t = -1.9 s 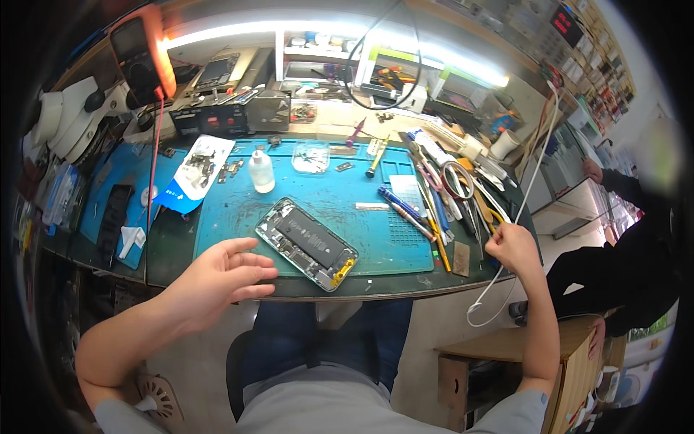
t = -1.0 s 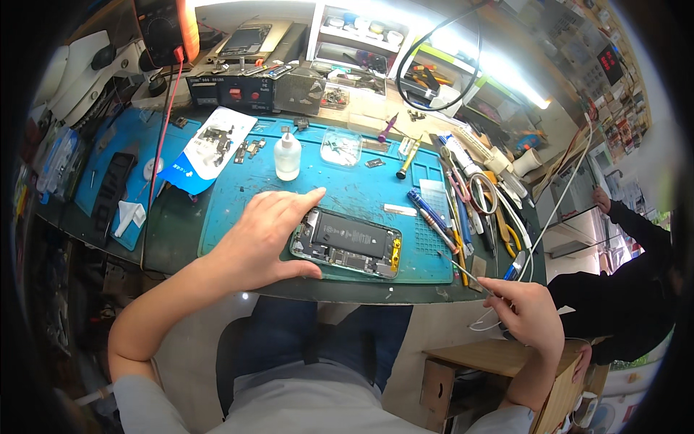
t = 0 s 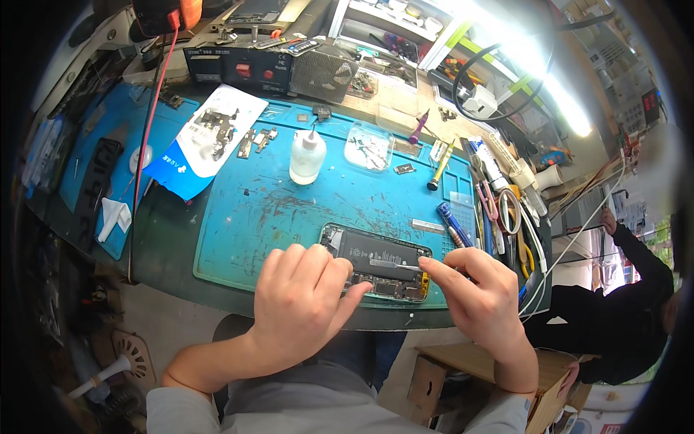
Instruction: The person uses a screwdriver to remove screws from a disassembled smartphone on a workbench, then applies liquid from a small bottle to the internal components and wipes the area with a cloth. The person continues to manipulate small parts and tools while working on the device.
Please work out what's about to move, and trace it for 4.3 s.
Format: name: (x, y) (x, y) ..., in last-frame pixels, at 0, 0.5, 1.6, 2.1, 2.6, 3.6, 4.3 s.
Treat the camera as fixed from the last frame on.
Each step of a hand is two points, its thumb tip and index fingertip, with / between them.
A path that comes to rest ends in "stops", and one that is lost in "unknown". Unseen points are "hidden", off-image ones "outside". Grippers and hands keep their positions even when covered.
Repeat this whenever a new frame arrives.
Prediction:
thin metal pry tool with flat blade: (412, 268) (377, 263) (364, 274) (364, 281) (363, 288) stops
left hand: (359, 288)/(341, 282) (340, 282)/(331, 287) (334, 292)/(327, 293) (341, 294)/(331, 295) (345, 301)/(334, 291) (327, 298)/(318, 257) (325, 296)/(315, 264)
right hand: (445, 282)/(425, 262) (414, 283)/(400, 257) (397, 296)/(395, 282) (401, 310)/(400, 293) (397, 328)/(383, 286) (388, 331)/(373, 295) (388, 324)/(374, 291)

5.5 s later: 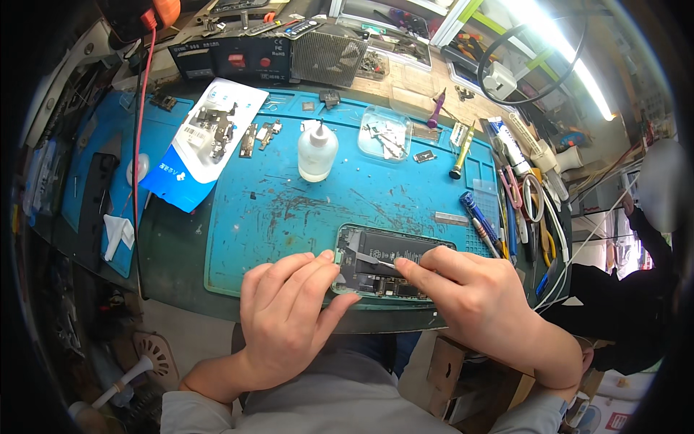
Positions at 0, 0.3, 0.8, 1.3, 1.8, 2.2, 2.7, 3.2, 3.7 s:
thin metal pry tool with flat blade: (390, 265) (387, 261) (386, 253) (383, 253) (380, 254) stops
right hand: (431, 295)/(405, 263) (427, 289)/(402, 261) (424, 263)/(400, 251) (425, 267)/(396, 248) (420, 266)/(393, 248) (417, 270)/(394, 249) (415, 269)/(394, 249) (414, 268)/(392, 250) (413, 275)/(392, 251)

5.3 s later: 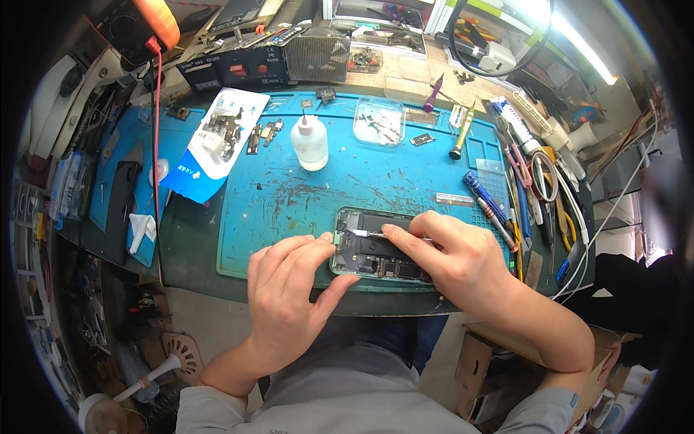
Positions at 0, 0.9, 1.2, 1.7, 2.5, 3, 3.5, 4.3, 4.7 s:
opened smartphone: (390, 246) (390, 246) (391, 239) (353, 258) (340, 234) (339, 237) stops
thin metal pry tool with flat blade: (382, 234) (524, 176) (530, 206) hidden hidden hidden hidden hidden hidden
metal tweezers with yellow band: hidden hidden hidden hidden (513, 211) (540, 253) (443, 308) (434, 304) (433, 302)
left hand: (348, 276)/(332, 246) (361, 285)/(348, 226) (414, 285)/(450, 221) (316, 314)/(365, 324) (307, 285)/(322, 199) (379, 273)/(403, 244) (376, 275)/(396, 249) stops
right hand: (415, 256)/(392, 231) (539, 198)/(533, 175) (534, 223)/(538, 210) (511, 226)/(517, 227) (517, 228)/(525, 233) (555, 246)/(559, 248) (420, 294)/(425, 279) (414, 289)/(419, 276) (411, 290)/(418, 273)

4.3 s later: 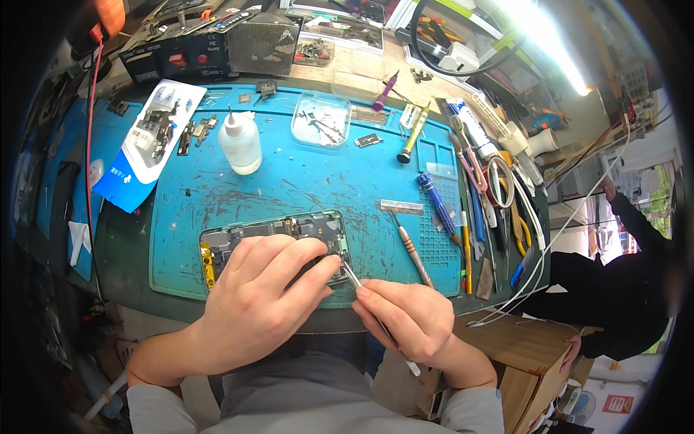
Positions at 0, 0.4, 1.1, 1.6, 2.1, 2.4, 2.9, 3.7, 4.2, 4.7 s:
metal tweezers with yellow band: (380, 318) (379, 316) (393, 302) (394, 301) (370, 312) (362, 311) (445, 264) (358, 195) (427, 229) (442, 275)
right hand: (357, 301)/(362, 289) (354, 303)/(361, 287) (362, 300)/(367, 279) (363, 298)/(368, 276) (361, 300)/(354, 286) (361, 305)/(352, 288) (440, 260)/(417, 249) (324, 184)/(326, 167) (399, 238)/(400, 213) (418, 261)/(424, 237)

